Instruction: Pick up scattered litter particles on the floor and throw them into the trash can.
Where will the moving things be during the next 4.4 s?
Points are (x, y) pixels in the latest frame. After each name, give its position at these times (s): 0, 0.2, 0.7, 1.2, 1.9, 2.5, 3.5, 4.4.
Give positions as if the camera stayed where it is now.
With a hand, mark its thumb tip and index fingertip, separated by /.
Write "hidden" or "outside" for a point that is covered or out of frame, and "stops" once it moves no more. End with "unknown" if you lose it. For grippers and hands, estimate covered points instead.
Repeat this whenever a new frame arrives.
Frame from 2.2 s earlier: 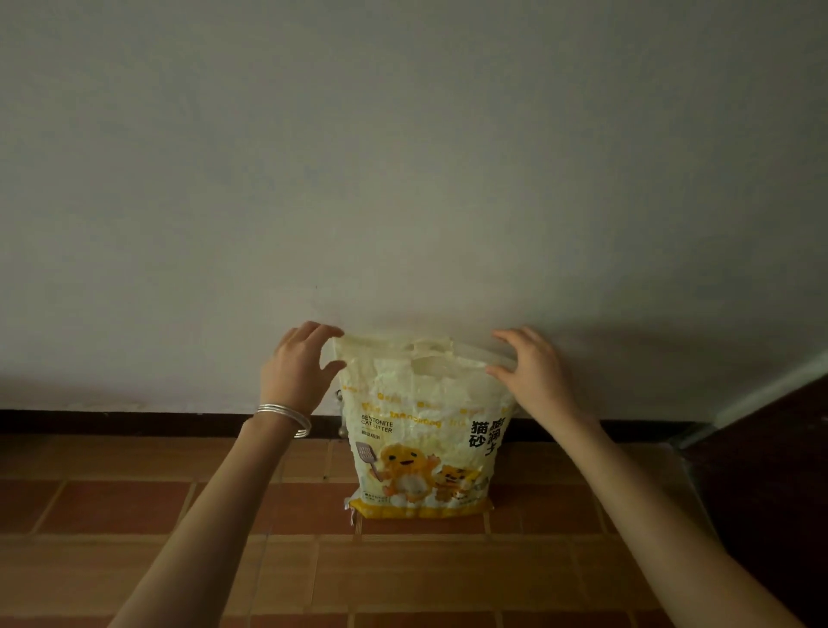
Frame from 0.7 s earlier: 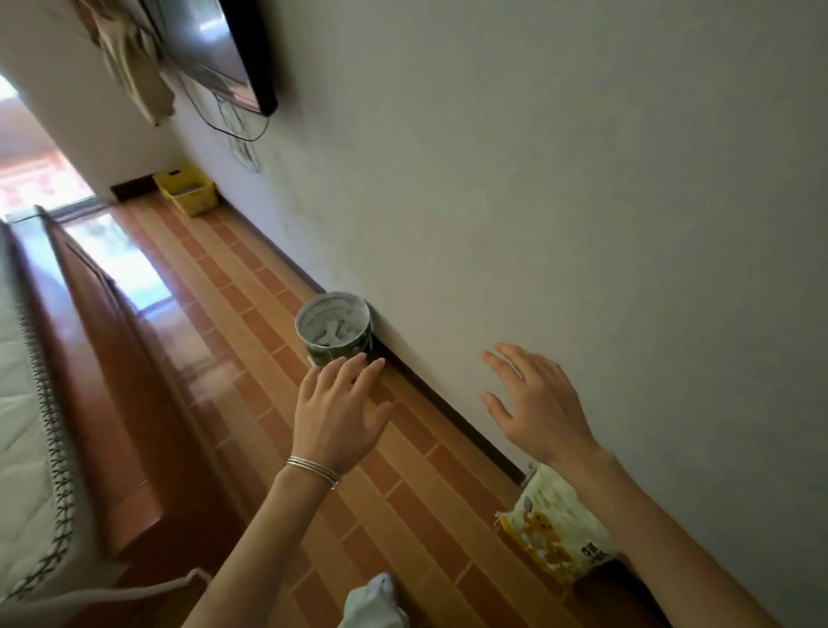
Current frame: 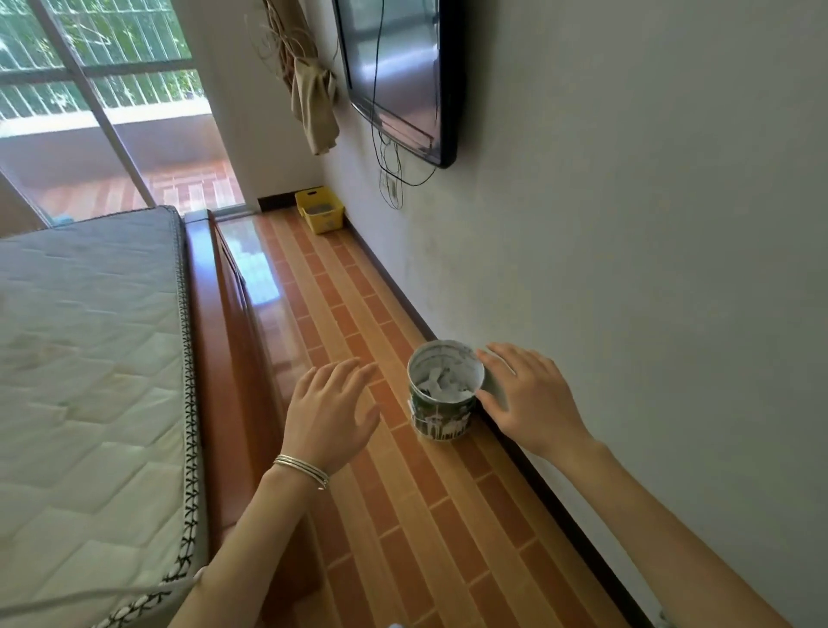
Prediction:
left hand: (380, 404)/(373, 371) (337, 356)/(335, 329) (302, 309)/(299, 295) (298, 220)/(293, 213) (249, 170)/(248, 165) (235, 152)/(234, 149) (202, 109)/(203, 108) (213, 88)/(216, 89)
right hand: (480, 389)/(482, 357) (431, 340)/(434, 308) (374, 287)/(376, 265) (353, 209)/(349, 187) (293, 163)/(290, 146) (266, 144)/(265, 135) (225, 104)/(230, 105) (237, 91)/(241, 90)

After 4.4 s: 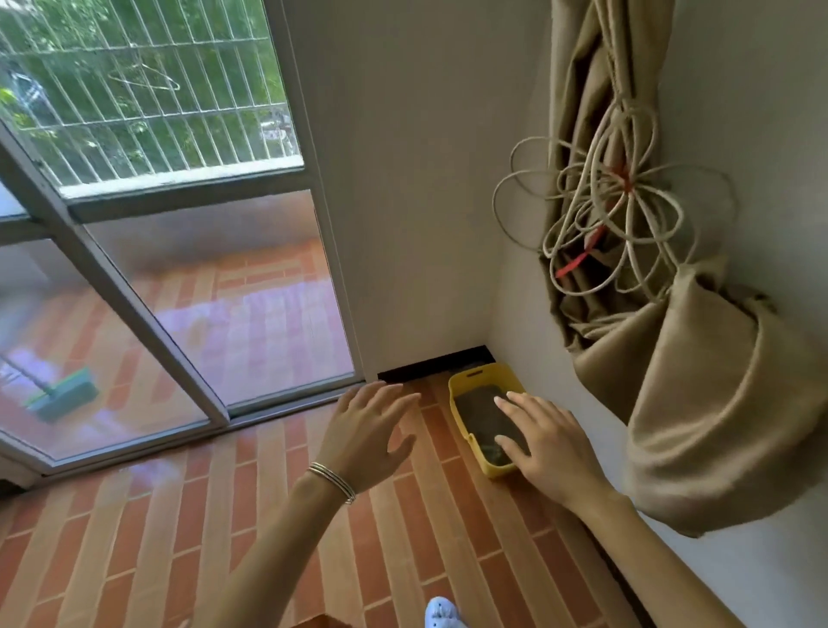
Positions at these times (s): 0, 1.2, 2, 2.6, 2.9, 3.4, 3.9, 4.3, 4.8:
left hand: (418, 436)/(415, 405) (434, 266)/(455, 261) (463, 337)/(485, 344) (477, 432)/(495, 436) (471, 458)/(488, 462) (466, 469)/(482, 472) (463, 480)/(475, 478) (475, 468)/(483, 478) (472, 470)/(479, 483)
right hand: (499, 434)/(499, 399) (462, 289)/(482, 285) (470, 384)/(501, 391) (481, 468)/(505, 470) (478, 485)/(499, 485) (480, 496)/(498, 494) (479, 501)/(491, 495) (484, 500)/(497, 497) (488, 500)/(489, 500)

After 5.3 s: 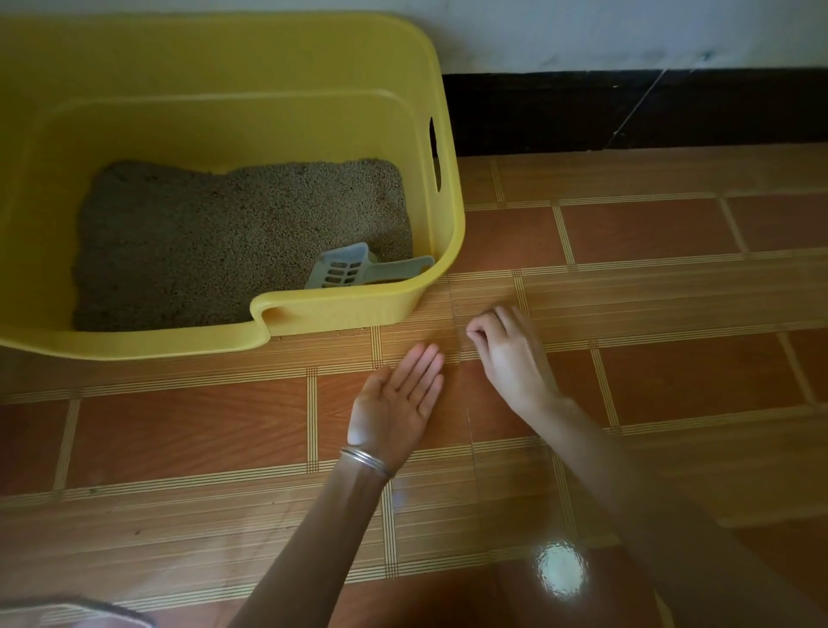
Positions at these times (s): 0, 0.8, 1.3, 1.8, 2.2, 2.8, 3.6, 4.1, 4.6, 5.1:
small gray litter particles: (476, 333) (476, 333) (473, 336) (457, 335) (427, 380) (424, 375) (427, 387) (407, 377) (414, 378) (423, 380)
left hand: (394, 369)/(433, 352) (401, 355)/(438, 338) (404, 351)/(445, 339) (405, 351)/(446, 340) (408, 351)/(448, 340) (404, 347)/(443, 334) (411, 358)/(452, 343) (393, 352)/(428, 334) (401, 350)/(438, 337) (409, 350)/(447, 337)
right hand: (475, 328)/(477, 334) (483, 347)/(484, 324) (475, 332)/(476, 330) (462, 332)/(465, 334) (468, 343)/(465, 330) (461, 332)/(467, 324) (454, 346)/(458, 346) (480, 357)/(488, 335) (474, 330)/(479, 329) (445, 354)/(444, 352)

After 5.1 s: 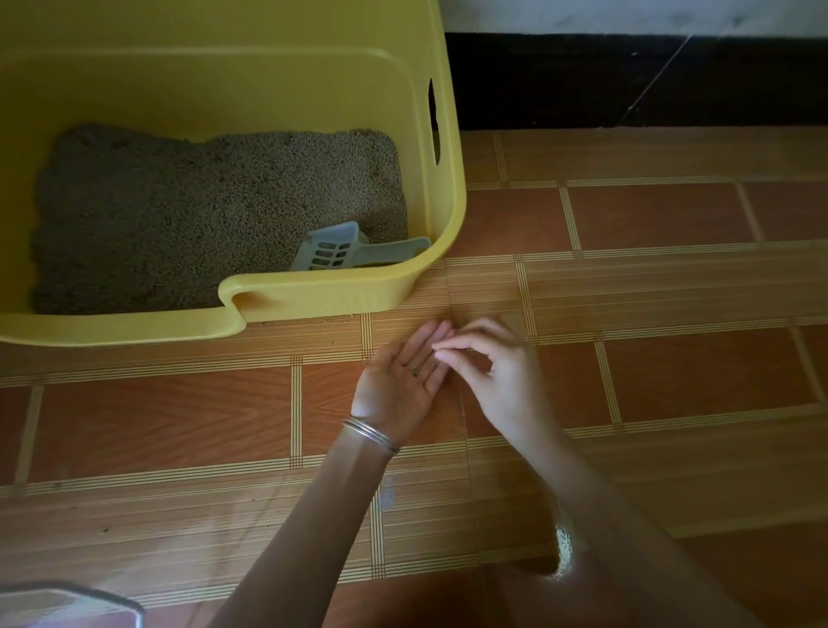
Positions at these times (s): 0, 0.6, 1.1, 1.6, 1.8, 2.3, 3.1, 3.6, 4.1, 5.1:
right hand: (440, 346)/(439, 342) (460, 321)/(466, 313) (466, 315)/(470, 320) (474, 339)/(476, 326) (475, 337)/(483, 312) (464, 319)/(470, 322) (471, 328)/(474, 312) (470, 318)/(473, 324) (458, 344)/(450, 330) (436, 333)/(435, 332)

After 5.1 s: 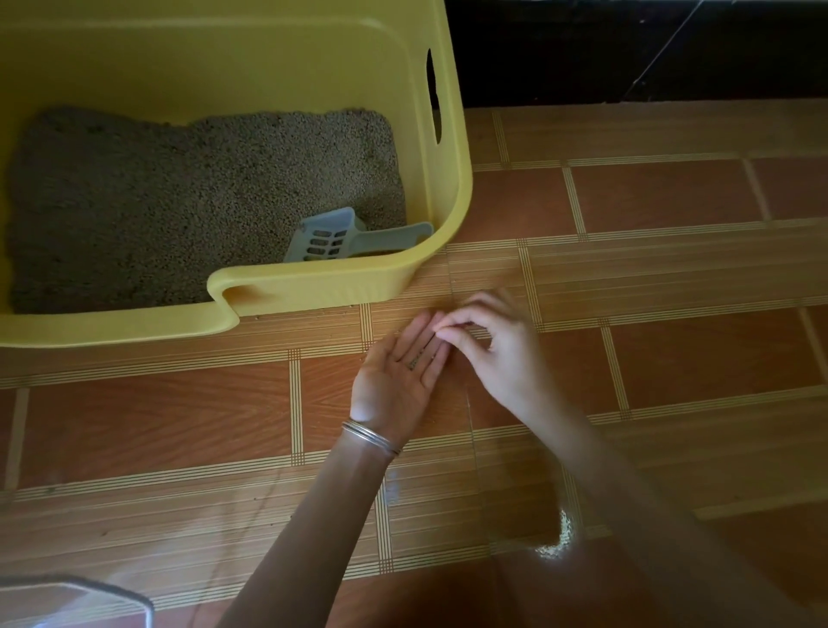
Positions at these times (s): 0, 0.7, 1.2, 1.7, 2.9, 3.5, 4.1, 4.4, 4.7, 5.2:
small gray litter particles: (413, 363) (412, 364) (412, 365) (417, 367) (392, 367) (407, 368) (397, 362) (400, 363) (408, 368) (464, 355)
left hand: (396, 332)/(436, 319) (397, 335)/(436, 320) (395, 336)/(437, 323) (399, 338)/(441, 324) (374, 345)/(412, 323) (388, 341)/(426, 322) (379, 340)/(419, 317) (382, 339)/(419, 319) (391, 340)/(429, 319) (444, 320)/(501, 298)
right hand: (439, 323)/(437, 322) (454, 303)/(462, 302) (450, 306)/(457, 311) (450, 338)/(455, 331) (448, 322)/(453, 311) (422, 329)/(424, 325) (451, 304)/(454, 299) (454, 304)/(457, 309) (426, 348)/(420, 346) (581, 336)/(583, 298)

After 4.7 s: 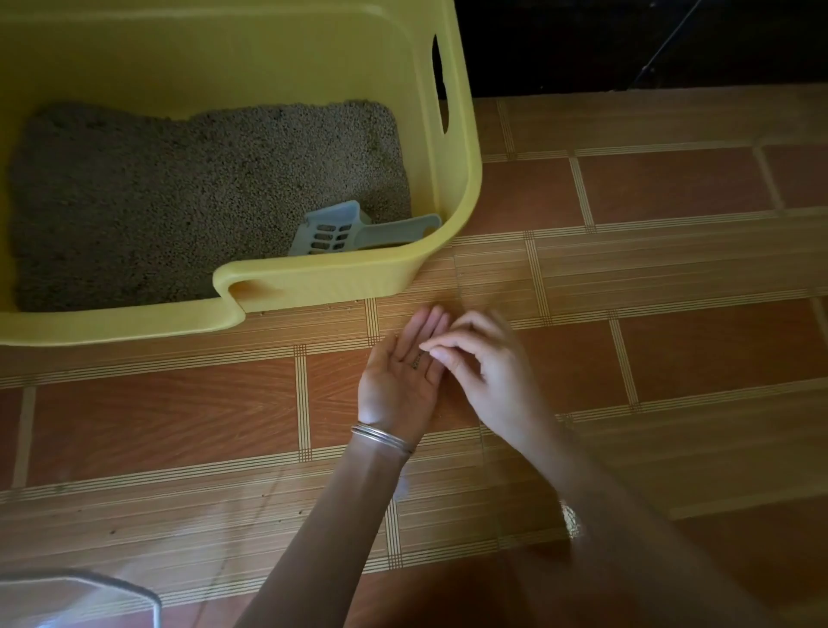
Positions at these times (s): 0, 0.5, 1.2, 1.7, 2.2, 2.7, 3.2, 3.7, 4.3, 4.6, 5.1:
small gray litter particles: (415, 363) (473, 349) hidden hidden hidden hidden hidden hidden hidden hidden hidden
left hand: (397, 335)/(436, 313) (453, 313)/(511, 291) unknown
right hand: (433, 343)/(427, 340) (593, 328)/(594, 290) unknown

